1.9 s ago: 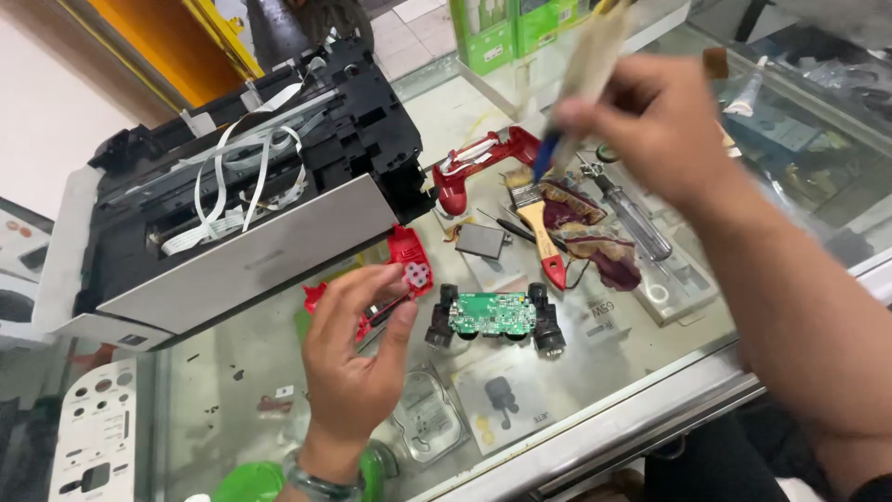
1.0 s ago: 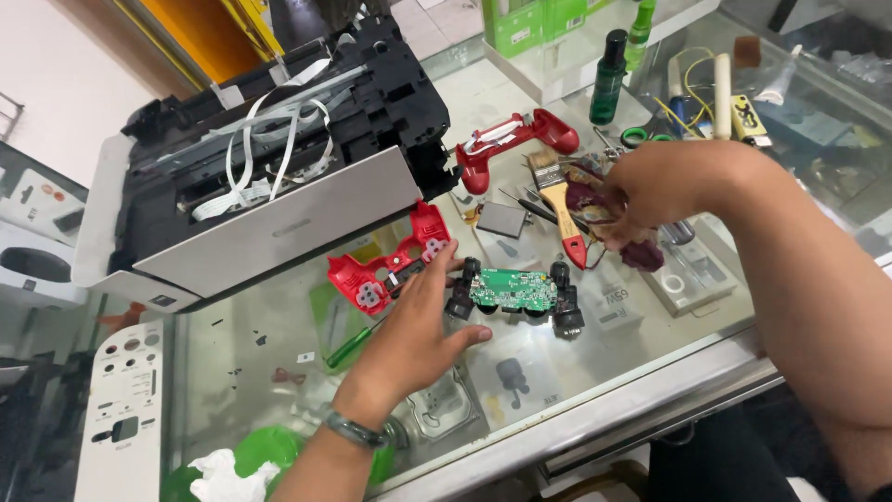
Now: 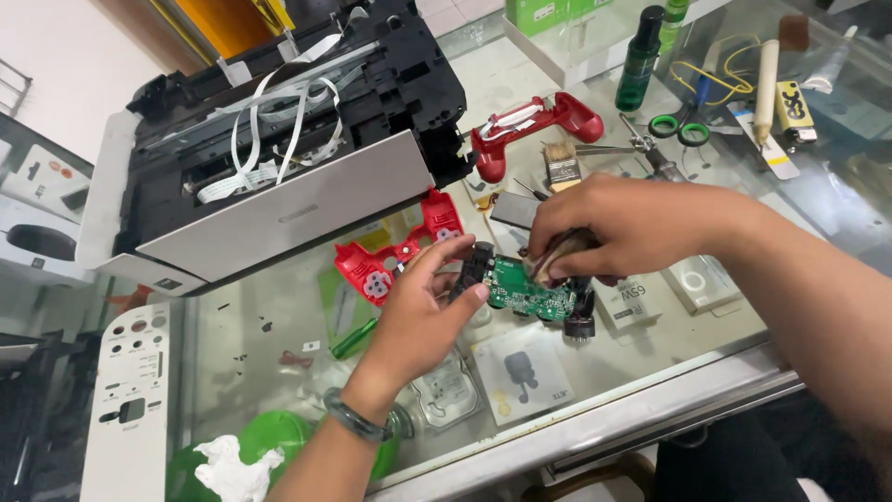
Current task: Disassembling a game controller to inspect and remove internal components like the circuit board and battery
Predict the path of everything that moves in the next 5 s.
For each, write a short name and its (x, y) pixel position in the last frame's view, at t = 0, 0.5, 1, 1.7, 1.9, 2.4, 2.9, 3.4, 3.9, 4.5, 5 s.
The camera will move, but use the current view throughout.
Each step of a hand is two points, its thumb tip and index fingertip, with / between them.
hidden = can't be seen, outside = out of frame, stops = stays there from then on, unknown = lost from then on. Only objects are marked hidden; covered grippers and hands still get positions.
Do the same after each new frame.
green controller circuit board with black frame: (527, 289) (498, 299) (484, 280) (484, 285) (485, 289) (481, 286) (482, 283) (479, 282) (478, 280) (463, 254) (458, 254)
maroon patterned cloth: (560, 257) (518, 278) (511, 257) (511, 266) (534, 261) (632, 265) stops
metal tweezers: hidden hidden hidden hidden hidden hidden hidden (650, 126) (486, 254) (499, 241) (493, 259)
left hand: (482, 288)/(476, 238) (472, 282)/(449, 223) (480, 292)/(445, 225) (472, 281)/(454, 226) (468, 281)/(448, 224) (465, 276)/(448, 229) (460, 269)/(452, 230) (457, 268)/(448, 229) (454, 264)/(442, 227) (430, 250)/(416, 221) (422, 251)/(406, 229)
right hand: (549, 280)/(535, 268) (506, 303)/(506, 283) (495, 278)/(505, 252) (493, 284)/(507, 245) (533, 290)/(514, 249) (616, 140)/(599, 134) (621, 156)/(606, 151) (690, 124)/(679, 107) (509, 257)/(503, 250) (513, 258)/(509, 241) (504, 266)/(506, 265)

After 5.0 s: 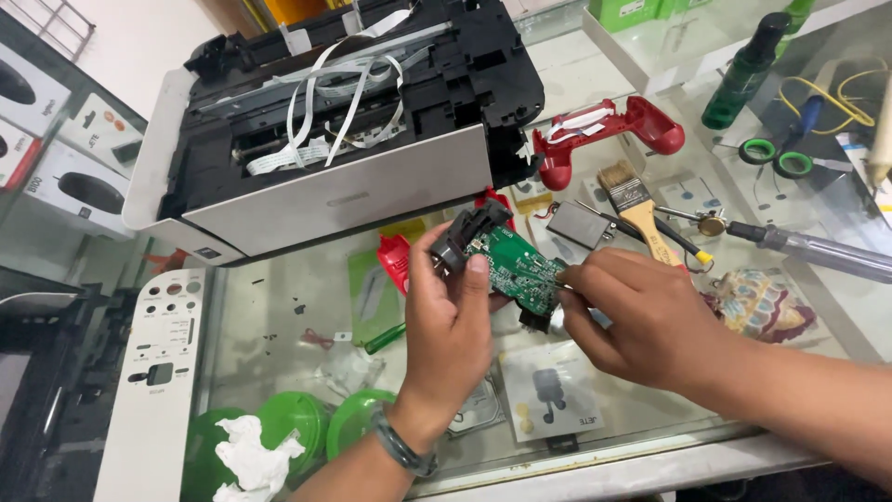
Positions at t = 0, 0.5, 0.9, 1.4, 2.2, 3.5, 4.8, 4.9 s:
green controller circuit board with black frame: (516, 268) (513, 265) (499, 256) (495, 262) (502, 269) (532, 284) (486, 251) (483, 250)
metal tweezers: (555, 280) (570, 278) (549, 231) (552, 234) (563, 244) (615, 208) (580, 252) (567, 276)
left hand: (478, 260)/(460, 233) (475, 258)/(459, 229) (452, 248)/(454, 230) (502, 263)/(437, 236) (514, 279)/(427, 228) (502, 272)/(507, 257) (482, 259)/(459, 229) (480, 257)/(457, 227)
right hand: (567, 290)/(570, 289) (571, 285)/(574, 281) (557, 242)/(571, 285) (557, 244)/(566, 291) (549, 304)/(563, 287) (586, 263)/(588, 249) (593, 293)/(582, 271) (589, 299)/(583, 272)

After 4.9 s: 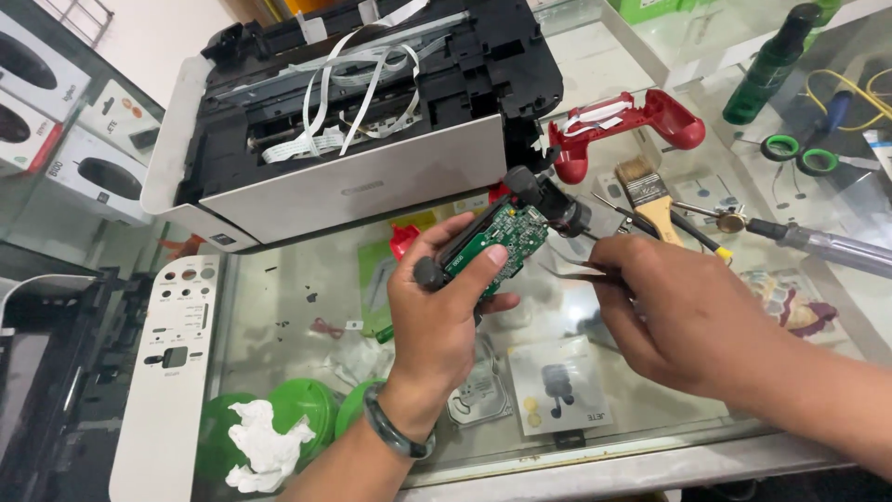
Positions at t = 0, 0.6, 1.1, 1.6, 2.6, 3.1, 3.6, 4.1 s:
green controller circuit board with black frame: (499, 243) (511, 249) (515, 253) (515, 250) (515, 254) (520, 267) (521, 278) (524, 276)
left hand: (495, 250)/(472, 220) (508, 260)/(487, 230) (513, 264)/(494, 234) (512, 263)/(494, 233) (517, 262)/(503, 235) (520, 270)/(513, 241) (521, 278)/(521, 248) (522, 281)/(519, 247)
right hand: (604, 295)/(599, 267) (595, 280)/(619, 289) (588, 285)/(618, 296) (590, 285)/(623, 299) (608, 289)/(628, 294) (604, 278)/(596, 262) (586, 288)/(576, 268) (606, 279)/(604, 268)

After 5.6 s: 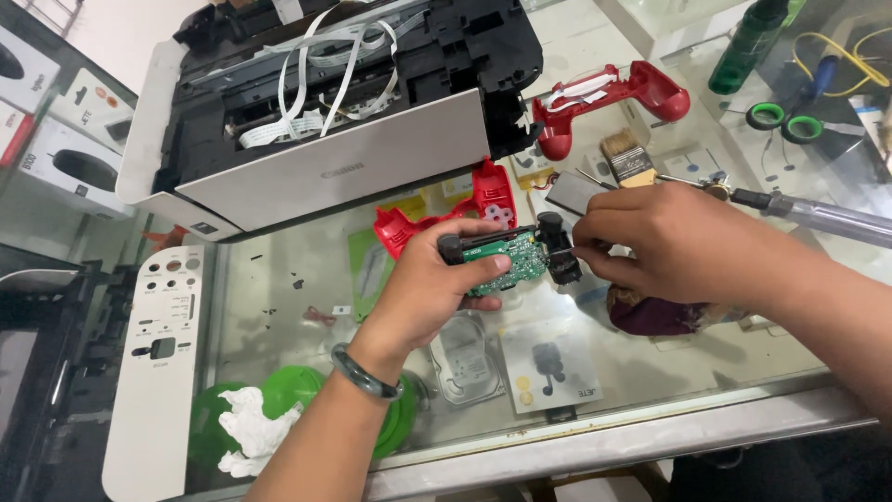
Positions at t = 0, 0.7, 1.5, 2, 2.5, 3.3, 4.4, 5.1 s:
green controller circuit board with black frame: (507, 261) (507, 260) (512, 290) (504, 264) stops
metal tweezers: (577, 248) (590, 247) (576, 284) (587, 254) (580, 261) (577, 262) (582, 266) (575, 264)
left hand: (508, 262)/(506, 230) (507, 262)/(506, 231) (512, 291)/(503, 259) (505, 264)/(505, 234) (507, 263)/(507, 234) (510, 262)/(510, 236) (512, 270)/(499, 229) (513, 269)/(500, 231)
right hand: (580, 251)/(584, 247) (584, 257)/(593, 248) (578, 291)/(578, 281) (583, 264)/(586, 254) (580, 268)/(586, 263) (580, 264)/(593, 260) (593, 268)/(587, 253) (599, 269)/(592, 262)

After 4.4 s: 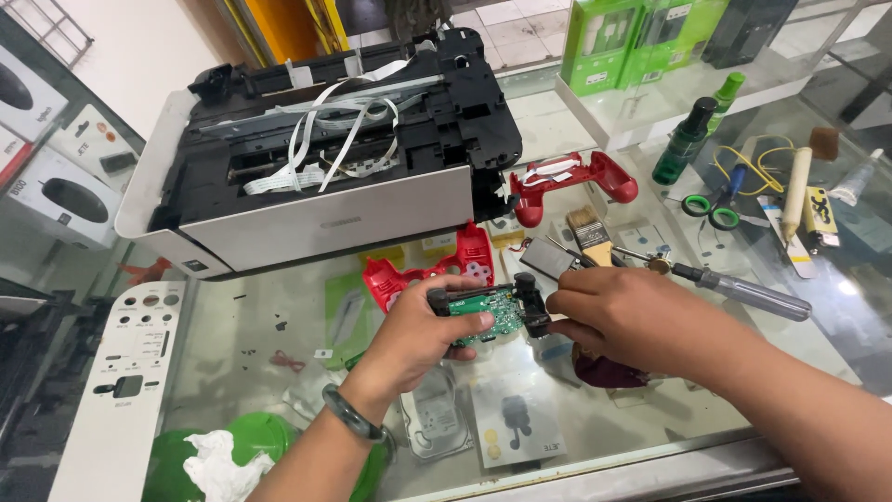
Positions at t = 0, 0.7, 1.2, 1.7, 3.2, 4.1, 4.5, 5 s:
metal tweezers: (552, 321) (545, 318) (546, 319) (549, 317) (537, 310) (536, 305) (534, 296) (534, 311)
right hand: (561, 323)/(556, 310) (566, 324)/(560, 317) (564, 326)/(559, 317) (562, 323)/(559, 321) (548, 314)/(537, 312) (545, 306)/(534, 304) (541, 301)/(532, 298) (534, 326)/(531, 302)

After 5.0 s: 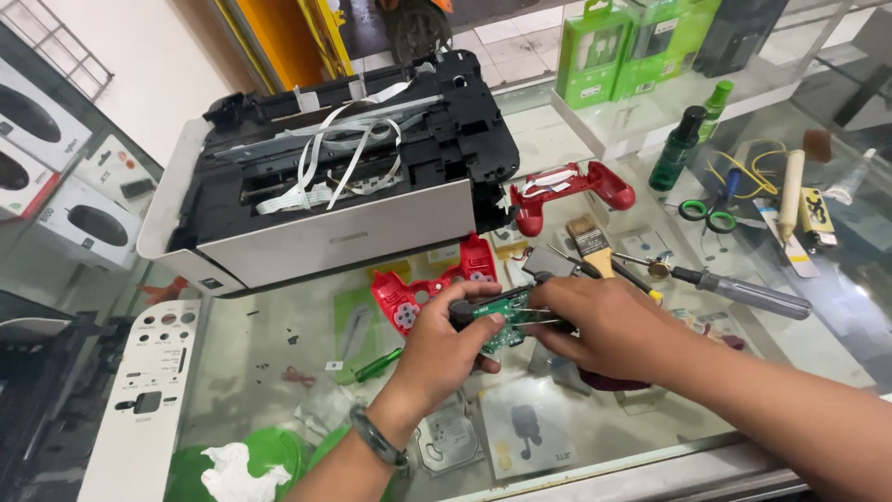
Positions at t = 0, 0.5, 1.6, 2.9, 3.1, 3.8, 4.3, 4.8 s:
green controller circuit board with black frame: (502, 317) (503, 328) (499, 321) (502, 307) (499, 300) (483, 287) stops
metal tweezers: (537, 317) (531, 334) (529, 341) (550, 276) (559, 269) (535, 308) stops
left hand: (499, 317)/(499, 290) (500, 317)/(503, 297) (511, 337)/(499, 302) (497, 312)/(488, 294) (492, 307)/(483, 290) (478, 292)/(464, 277) stops
right hand: (537, 331)/(533, 308) (527, 349)/(514, 311) (517, 343)/(539, 322) (555, 294)/(553, 275) (564, 286)/(562, 272) (552, 316)/(547, 314) (539, 314)/(543, 322) (539, 317)/(541, 319)

